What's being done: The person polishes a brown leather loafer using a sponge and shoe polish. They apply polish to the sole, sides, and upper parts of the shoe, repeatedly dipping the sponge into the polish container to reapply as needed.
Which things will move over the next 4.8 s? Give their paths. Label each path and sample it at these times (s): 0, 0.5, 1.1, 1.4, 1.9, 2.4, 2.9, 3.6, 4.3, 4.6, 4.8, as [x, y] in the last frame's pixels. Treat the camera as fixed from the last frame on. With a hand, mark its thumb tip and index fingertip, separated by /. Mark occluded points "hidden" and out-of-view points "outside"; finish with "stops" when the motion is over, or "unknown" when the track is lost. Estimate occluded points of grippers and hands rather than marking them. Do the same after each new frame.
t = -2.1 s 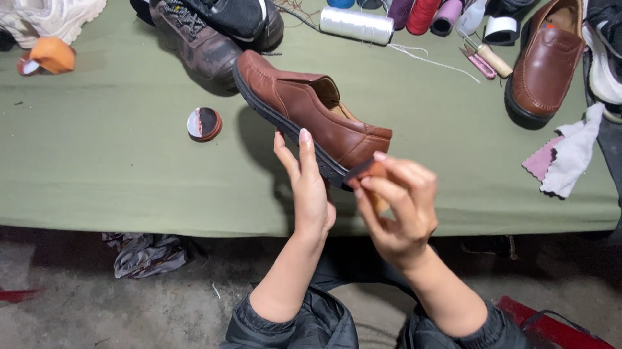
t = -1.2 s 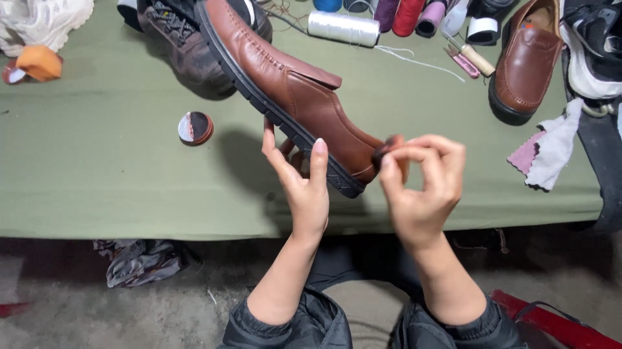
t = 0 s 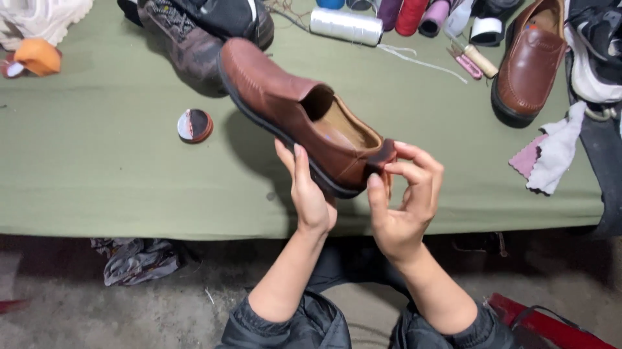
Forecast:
brown leather loafer: [301, 118] [254, 124] [247, 119] [252, 115] [272, 108] [316, 115] [318, 124] [323, 139] [307, 131] [289, 116] [285, 105]
orange polish-stained sponge: [383, 159] [369, 158] [370, 167] [350, 188] [389, 138] [347, 195] [343, 180] [381, 166] [378, 173] [380, 178] [372, 183]
left hand: [294, 149]/[276, 135] [253, 155]/[254, 141] [264, 160]/[244, 141] [265, 163]/[247, 146] [260, 155]/[278, 129] [294, 139]/[334, 121] [291, 140]/[321, 124] [304, 137]/[296, 125] [305, 153]/[270, 139] [318, 162]/[261, 144] [322, 164]/[261, 141]
right hand: [374, 174]/[389, 167] [364, 172]/[370, 168] [363, 186]/[367, 185] [343, 206]/[350, 205] [404, 147]/[405, 149] [344, 213]/[341, 217] [350, 194]/[345, 197] [374, 172]/[383, 169] [374, 178]/[396, 159] [368, 178]/[391, 165] [360, 185]/[384, 170]

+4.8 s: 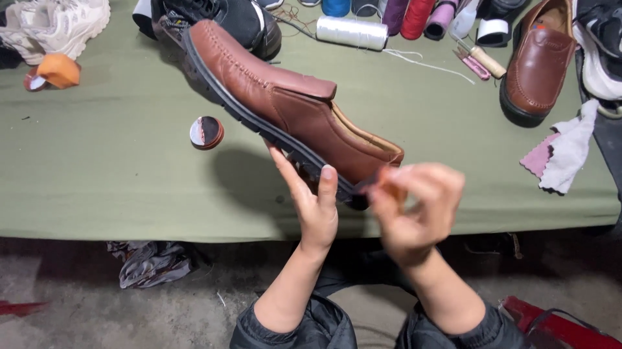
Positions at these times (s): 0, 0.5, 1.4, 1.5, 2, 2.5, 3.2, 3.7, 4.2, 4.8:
brown leather loafer: [294, 111] [307, 105] [345, 119] [339, 118] [344, 127] [357, 144] [353, 146] [345, 138] [295, 125] [299, 115]
orange polish-stained sponge: [381, 186] [376, 188] [377, 153] [369, 156] [381, 177] [394, 146] [386, 156] [367, 165] [362, 178] [362, 179]
left hand: [331, 167]/[271, 146] [327, 170]/[284, 135] [329, 152]/[317, 124] [323, 156]/[312, 127] [306, 159]/[321, 139] [310, 160]/[323, 143] [305, 164]/[315, 153] [314, 164]/[327, 151] [288, 160]/[285, 142] [290, 157]/[276, 135]
right hand: [368, 187]/[392, 172] [364, 197]/[367, 193] [420, 140]/[416, 136] [412, 150]/[408, 144] [406, 177]/[398, 176] [388, 167]/[402, 159] [387, 170]/[384, 153] [368, 177]/[369, 160] [372, 189]/[372, 174] [372, 184]/[369, 175]

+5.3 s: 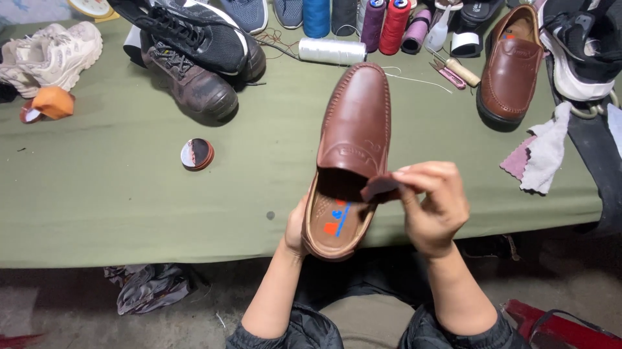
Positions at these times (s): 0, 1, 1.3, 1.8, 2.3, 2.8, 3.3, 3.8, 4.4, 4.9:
brown leather loafer: [350, 160] [367, 172] [367, 173] [391, 191] [321, 152] [333, 151] [326, 162] [306, 156] [267, 153] [304, 167]
orange polish-stained sponge: [382, 188] [375, 185] [386, 203] [432, 138] [339, 244] [337, 196] [408, 131] [328, 208] [317, 233] [391, 162]
left hand: [314, 184]/[330, 160] [341, 198]/[342, 163] [342, 202]/[341, 168] [366, 217]/[359, 175] [301, 182]/[293, 159] [304, 184]/[310, 168] [288, 187]/[299, 170] [278, 186]/[285, 170] [262, 192]/[267, 177] [299, 190]/[339, 198]
right hand: [396, 176]/[397, 177] [373, 193]/[370, 195] [398, 206]/[394, 210] [424, 147]/[420, 152] [340, 252]/[342, 255] [335, 212]/[331, 213] [426, 142]/[426, 139] [334, 214]/[329, 218] [329, 240]/[325, 242] [406, 168]/[411, 169]

